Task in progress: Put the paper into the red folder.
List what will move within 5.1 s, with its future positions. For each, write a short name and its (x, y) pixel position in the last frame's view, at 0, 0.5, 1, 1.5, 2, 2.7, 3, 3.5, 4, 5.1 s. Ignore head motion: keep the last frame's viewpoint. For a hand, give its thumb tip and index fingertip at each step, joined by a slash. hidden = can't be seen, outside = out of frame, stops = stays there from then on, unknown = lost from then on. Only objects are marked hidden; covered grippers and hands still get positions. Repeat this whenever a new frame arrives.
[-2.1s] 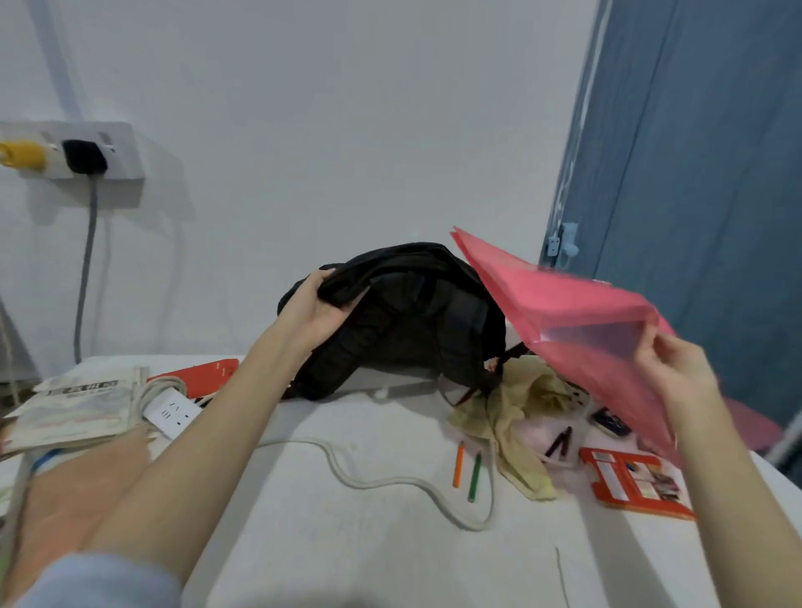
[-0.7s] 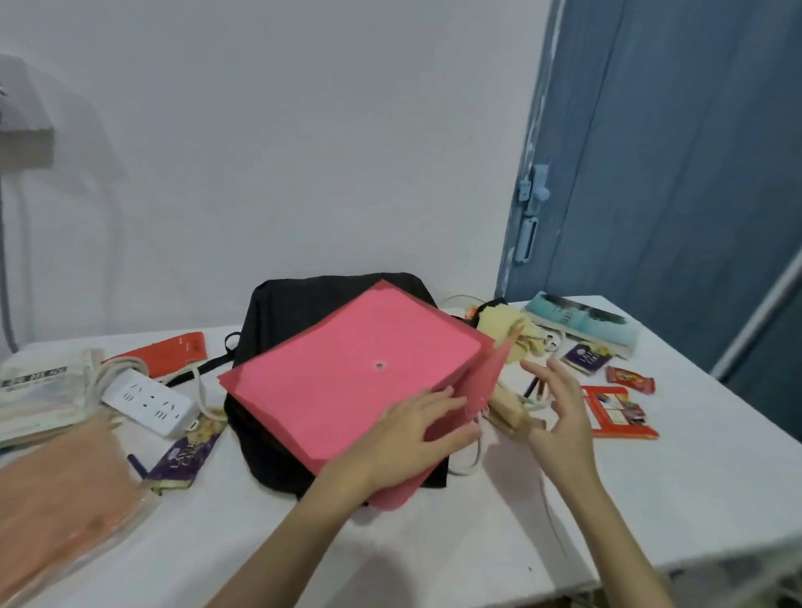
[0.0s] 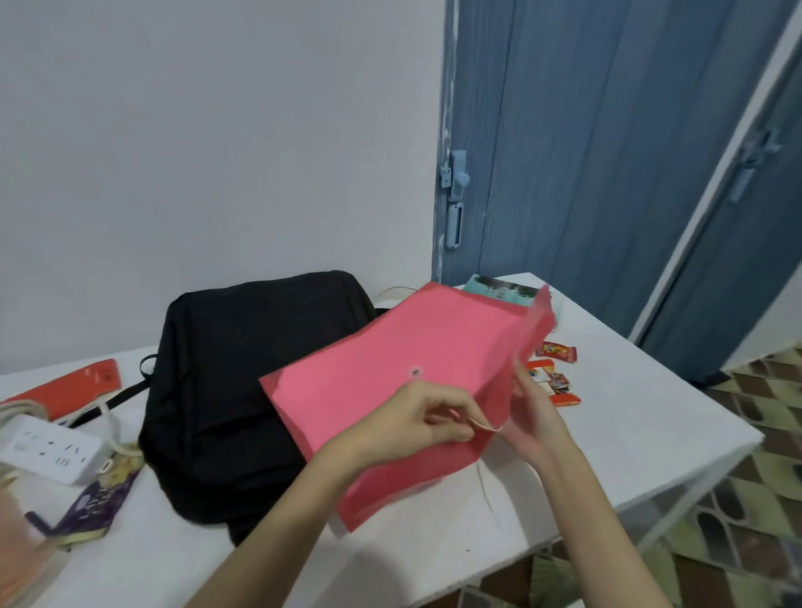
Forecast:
red plastic folder: (407, 382) (523, 405) (528, 411) (518, 414) (513, 414) (512, 407) (513, 406) (511, 401) (513, 401) (507, 408)
left hand: (471, 429)/(490, 422) (532, 381)/(534, 392) (524, 376)/(526, 375) (454, 385)/(458, 383) (464, 373)/(459, 368) (545, 414)/(501, 404) (547, 410)/(510, 392) (534, 416)/(554, 418) (560, 421)/(535, 427) (506, 406)/(490, 404)
right hand: (510, 348)/(475, 355) (581, 373)/(587, 368) (564, 387)/(580, 338) (533, 424)/(522, 418) (491, 405)/(492, 393) (509, 368)/(509, 371) (559, 394)/(564, 396) (562, 412)/(571, 418) (560, 395)/(562, 397) (492, 378)/(495, 376)

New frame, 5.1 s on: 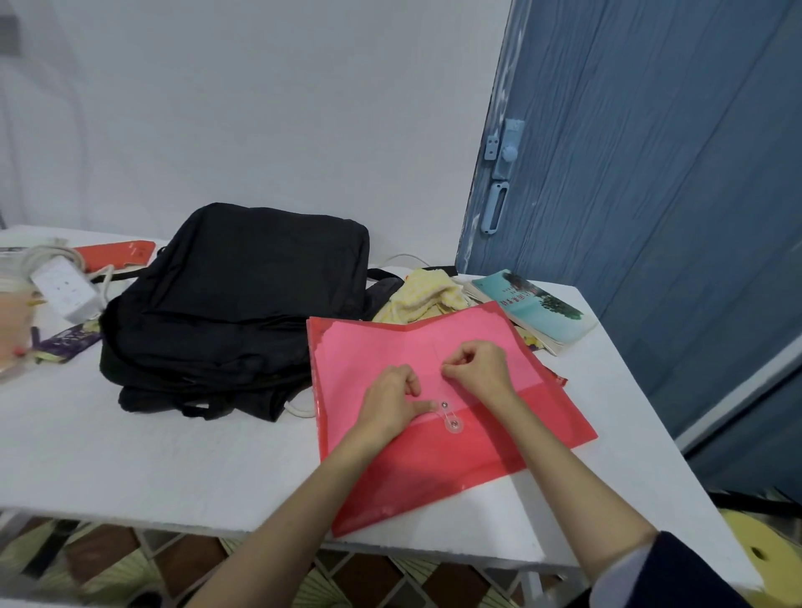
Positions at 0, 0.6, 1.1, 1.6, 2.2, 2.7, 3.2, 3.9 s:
red plastic folder: (441, 407) (442, 403) (439, 404) (441, 402) (442, 404) (444, 411) (444, 410) (481, 382)
left hand: (439, 405)/(416, 393) (459, 425)/(459, 396) (467, 456)/(464, 438) (436, 409)/(426, 409) (445, 408)/(426, 388) (441, 429)/(450, 420) (435, 403)/(432, 401) (366, 337)/(333, 298)
right hand: (446, 373)/(447, 371) (494, 428)/(497, 430) (492, 434)/(494, 437) (431, 394)/(434, 389) (463, 400)/(469, 403) (477, 418)/(481, 417) (490, 408)/(489, 406) (591, 368)/(583, 337)

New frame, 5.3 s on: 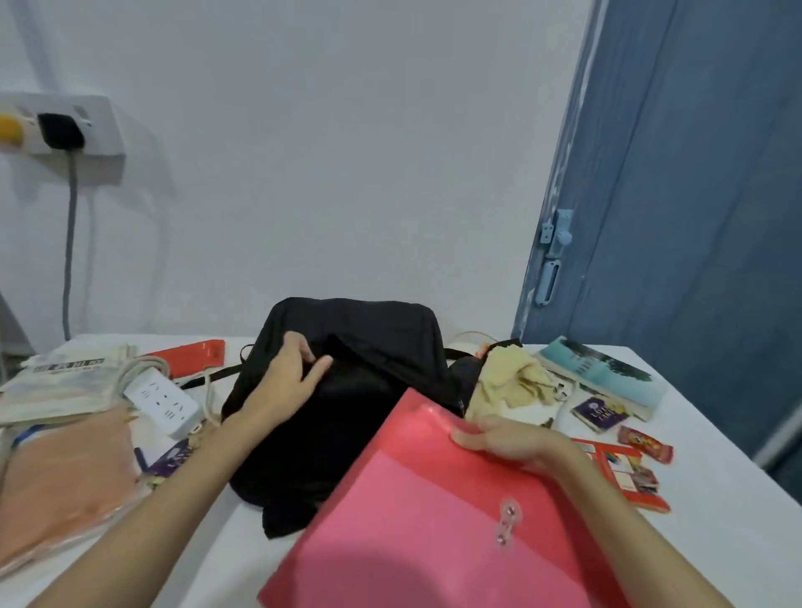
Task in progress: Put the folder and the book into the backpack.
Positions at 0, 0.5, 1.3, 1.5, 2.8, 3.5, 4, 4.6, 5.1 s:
red plastic folder: (445, 527) (379, 534) (370, 494) (363, 465) (358, 446) stops
black backpack: (345, 389) (349, 379) (346, 366) (348, 383) (335, 399) (374, 360) (374, 360) (344, 407) (335, 408)
teal book: (604, 375) (604, 375) (604, 375) (604, 375) (598, 370) (605, 357) (550, 339) (478, 397) (478, 420)
left hand: (330, 364)/(310, 361) (311, 384)/(319, 349) (293, 371)/(304, 341) (293, 385)/(305, 348) (382, 407)/(372, 353) (609, 360)/(581, 327) (538, 306)/(529, 300) (342, 460)/(342, 433) (344, 363)/(334, 346)
right hand: (447, 440)/(442, 447) (346, 434)/(343, 424) (298, 460)/(354, 425) (315, 413)/(359, 399) (618, 395)/(623, 396) (652, 369)/(654, 354) (625, 281)/(607, 283) (508, 371)/(498, 367) (498, 414)/(483, 405)

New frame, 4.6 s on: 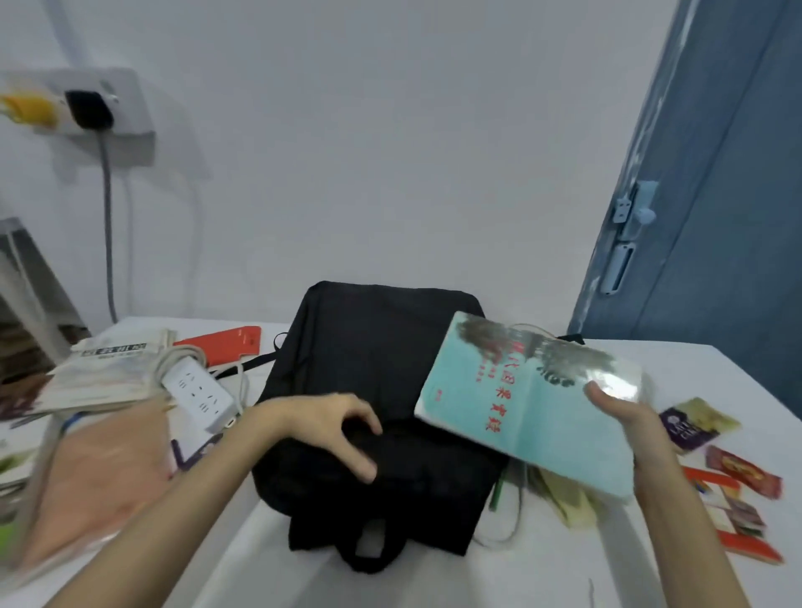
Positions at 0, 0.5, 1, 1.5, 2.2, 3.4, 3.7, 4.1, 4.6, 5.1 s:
black backpack: (382, 407) (376, 407) (393, 388) (394, 403) (389, 405) (373, 404) stops
teal book: (533, 401) (508, 435) (398, 470) (399, 399) (414, 392) hidden hidden hidden hidden hidden
yellow striped towel: (566, 498) (566, 498) (566, 498) (566, 498) (566, 498) (573, 385) (589, 350) (561, 323) (577, 294) (678, 320)
left hand: (380, 478)/(381, 442) (382, 364)/(372, 343) (351, 312)/(361, 284) (351, 320)/(359, 292) (351, 332)/(363, 305) (563, 434)/(558, 383) (541, 354)/(543, 360) (458, 257)/(487, 250) (477, 179)/(496, 197) (576, 222)/(549, 267)
right hand: (579, 384)/(564, 375) (567, 438)/(546, 423) (468, 451)/(454, 447) (410, 417)/(416, 413) (412, 390)/(416, 380) (612, 387)/(608, 395) (662, 292)/(652, 299) (624, 321)/(637, 317) (699, 236)/(686, 218) outside

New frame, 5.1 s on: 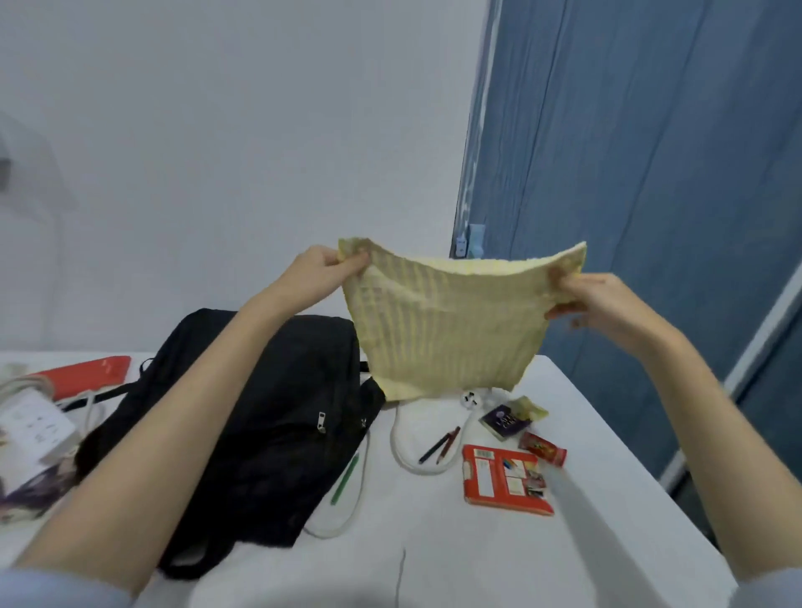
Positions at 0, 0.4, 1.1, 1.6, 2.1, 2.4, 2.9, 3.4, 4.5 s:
yellow striped towel: (451, 323) (510, 505) (487, 508) (496, 508) (490, 516) (491, 502) (470, 490) (487, 494) (304, 393)
left hand: (370, 250)/(362, 286) (424, 468)/(422, 492) (402, 451)/(383, 436) (470, 601)/(453, 563) (438, 567)/(440, 566) (412, 470)/(416, 475) (401, 446)/(404, 438) (477, 472)/(452, 468) (289, 382)/(290, 343)
right hand: (545, 284)/(540, 300) (611, 506)/(594, 518) (547, 456)/(554, 481) (529, 524)/(531, 510) (577, 574)/(585, 570) (560, 474)/(560, 466) (527, 447)/(528, 442) (499, 515)/(502, 534) (312, 391)/(314, 372)

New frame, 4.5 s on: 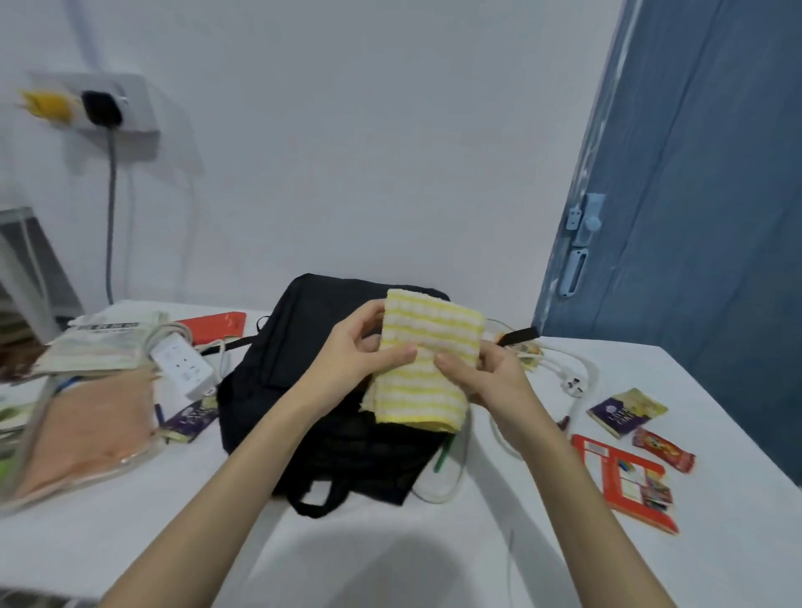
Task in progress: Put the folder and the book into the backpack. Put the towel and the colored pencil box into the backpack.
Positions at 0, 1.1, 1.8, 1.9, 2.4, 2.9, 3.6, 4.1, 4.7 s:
black backpack: (332, 389) (342, 382) stops
yellow striped towel: (424, 361) (399, 402) (289, 355) (296, 355) (292, 351) hidden hidden hidden hidden
orange-red colored pencil box: (627, 483) (627, 483) (627, 483) (627, 483) (627, 483) (627, 483) (637, 450) (527, 492) (483, 457)
left hand: (416, 348)/(414, 309) (296, 347)/(295, 325) (289, 279)/(290, 273) (291, 280)/(291, 274) (295, 314)/(291, 282) (416, 377)/(411, 391) (639, 479)/(628, 437) (496, 423)/(498, 400) (196, 373)/(207, 365)
right hand: (436, 360)/(433, 341) (386, 387)/(391, 384) (288, 342)/(316, 323) (282, 349)/(303, 336) (297, 358)/(312, 351) (491, 442)/(476, 438) (692, 462)/(691, 456) (542, 475)/(550, 465) (307, 364)/(299, 362)

